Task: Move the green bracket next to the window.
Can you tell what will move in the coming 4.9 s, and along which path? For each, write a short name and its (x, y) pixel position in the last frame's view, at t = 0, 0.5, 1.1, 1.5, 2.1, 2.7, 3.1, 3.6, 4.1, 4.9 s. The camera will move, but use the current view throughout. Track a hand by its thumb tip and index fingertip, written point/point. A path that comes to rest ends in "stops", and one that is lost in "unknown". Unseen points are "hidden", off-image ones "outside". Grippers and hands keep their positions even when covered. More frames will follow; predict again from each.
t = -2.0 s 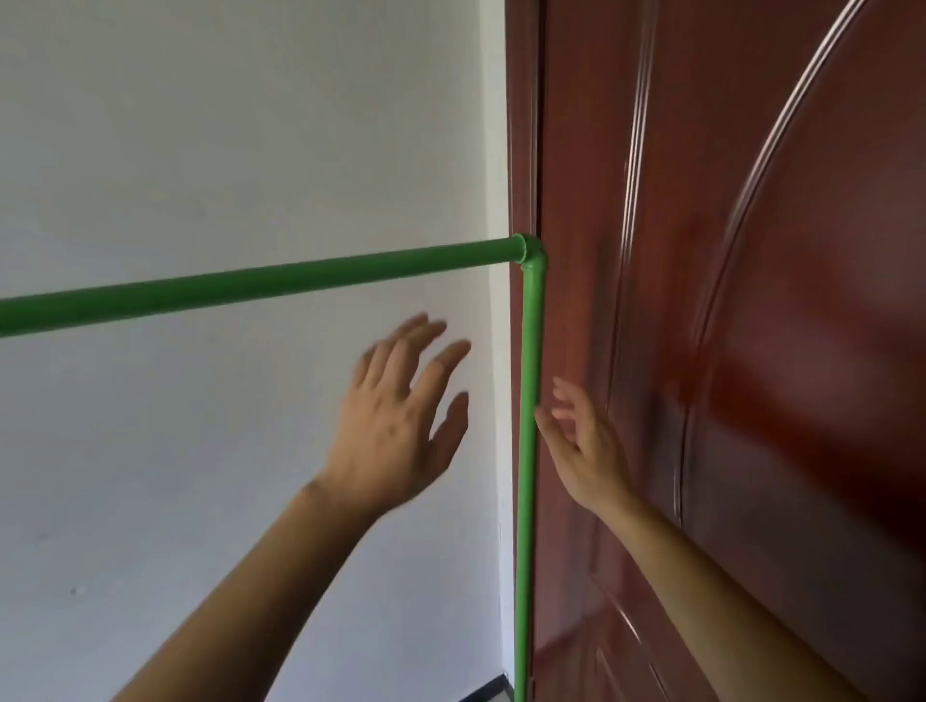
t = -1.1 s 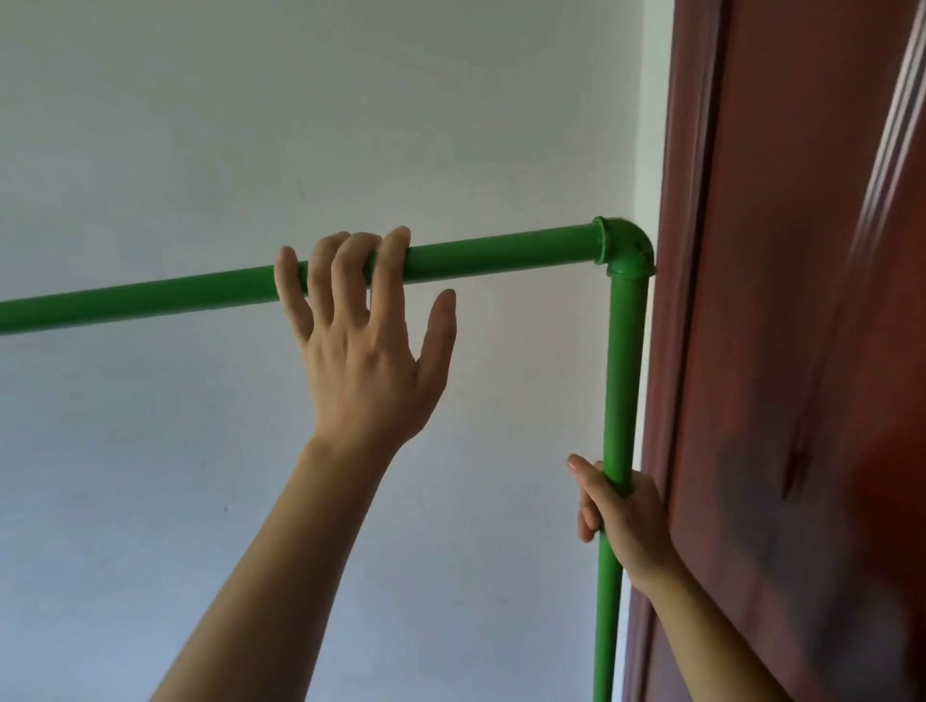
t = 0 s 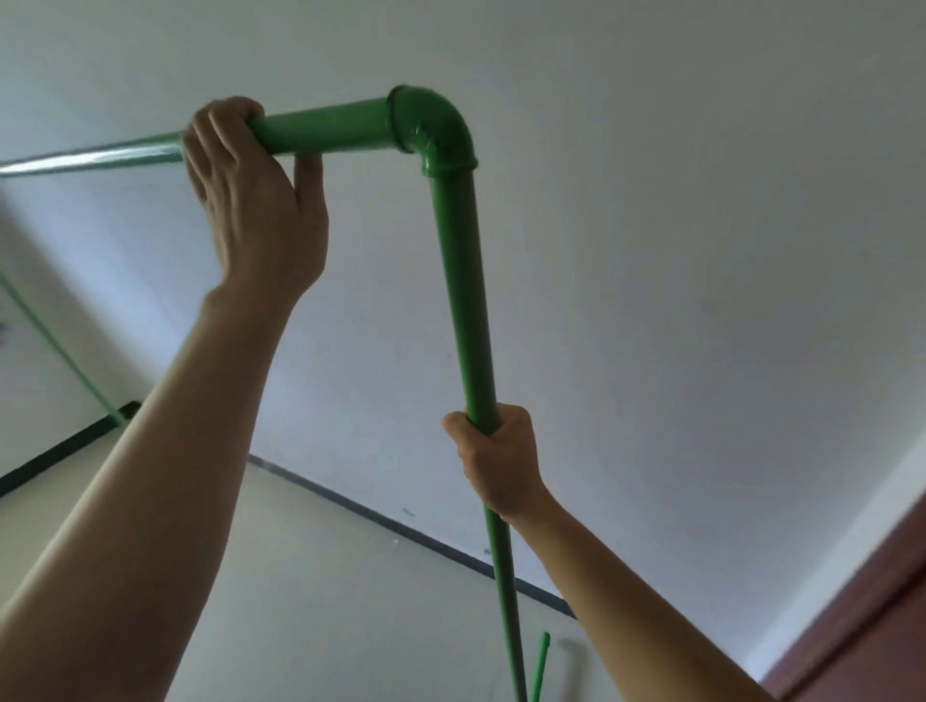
green pipe bracket: (347, 126) (331, 153) (344, 153) (318, 148) (341, 157) (155, 163) (155, 160) (229, 193) (160, 154) (158, 149)
left hand: (308, 160)/(270, 137) (257, 173)/(263, 131) (252, 139)/(237, 130) unknown
right hand: (448, 426)/(477, 449) (440, 419)/(472, 455) (434, 419)/(468, 452) (444, 438)/(475, 462) (482, 402)/(517, 416) (297, 378)/(323, 387) (303, 398)/(329, 408) (319, 388)/(325, 387) (294, 375)/(321, 371) (325, 373)/(347, 370)

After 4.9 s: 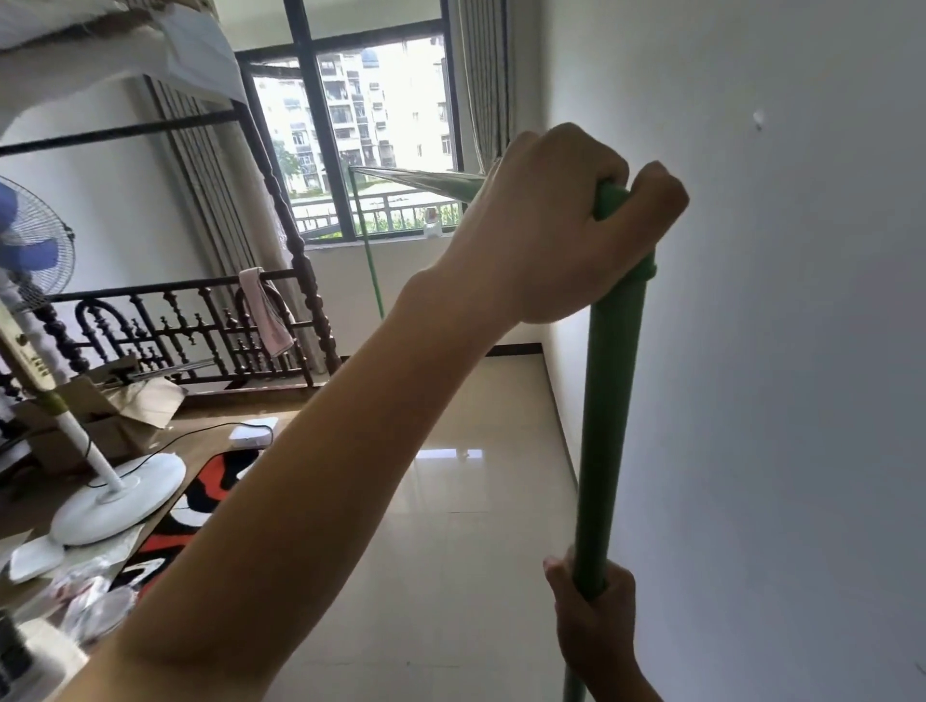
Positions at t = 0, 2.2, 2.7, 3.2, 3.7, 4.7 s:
green pipe bracket: (449, 184) (438, 151) (423, 160) (447, 155) stops
left hand: (648, 165)/(589, 238) (494, 128)/(487, 150) (485, 145)/(473, 161) (507, 147)/(494, 154) (495, 151)/(484, 158) (490, 153)/(484, 152)
right hand: (544, 561)/(562, 601) (496, 280)/(502, 292) (483, 280)/(489, 287) (501, 261)/(507, 273) (492, 252)/(497, 257) (490, 227)/(497, 231)

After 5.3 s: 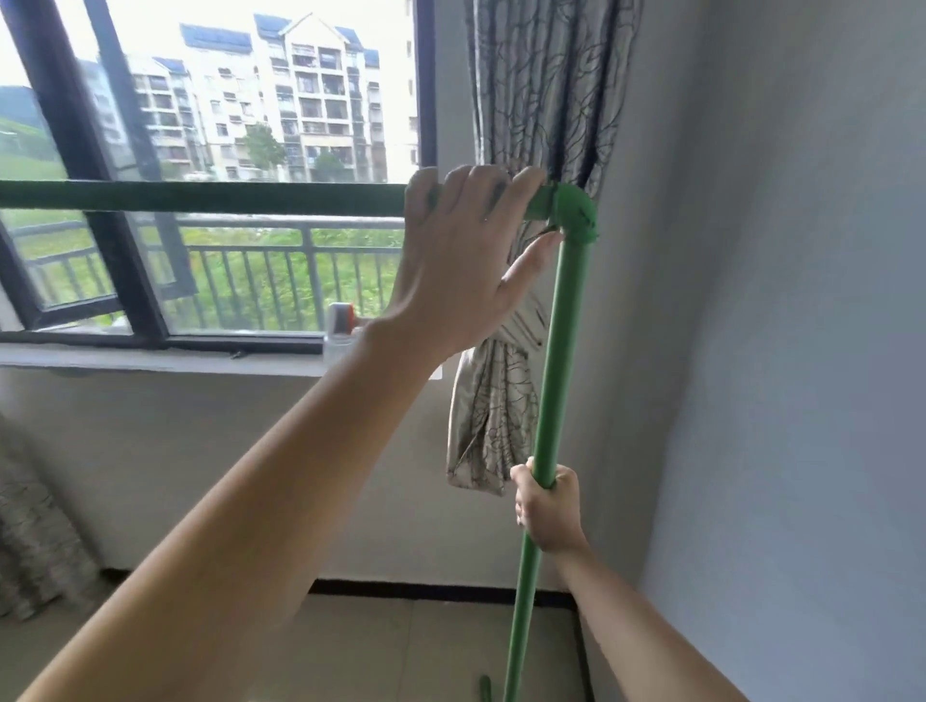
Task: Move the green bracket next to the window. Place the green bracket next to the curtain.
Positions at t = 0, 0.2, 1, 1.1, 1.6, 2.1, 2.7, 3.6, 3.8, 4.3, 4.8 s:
green pipe bracket: (289, 198) (339, 198) (405, 187) (393, 186) (345, 184) (198, 185) outside outside outside outside outside
left hand: (541, 224)/(519, 173) (542, 217)/(527, 176) (543, 201)/(532, 172) (534, 201)/(526, 173) (308, 194)/(285, 183) (174, 207)/(147, 175) outside outside outside outside outside
right hand: (516, 475)/(536, 499) (521, 436)/(535, 454) (523, 373)/(536, 382) (521, 373)/(530, 384) (456, 194)/(463, 161) (303, 217)/(324, 170) (109, 264)/(125, 226) outside outside outside outside

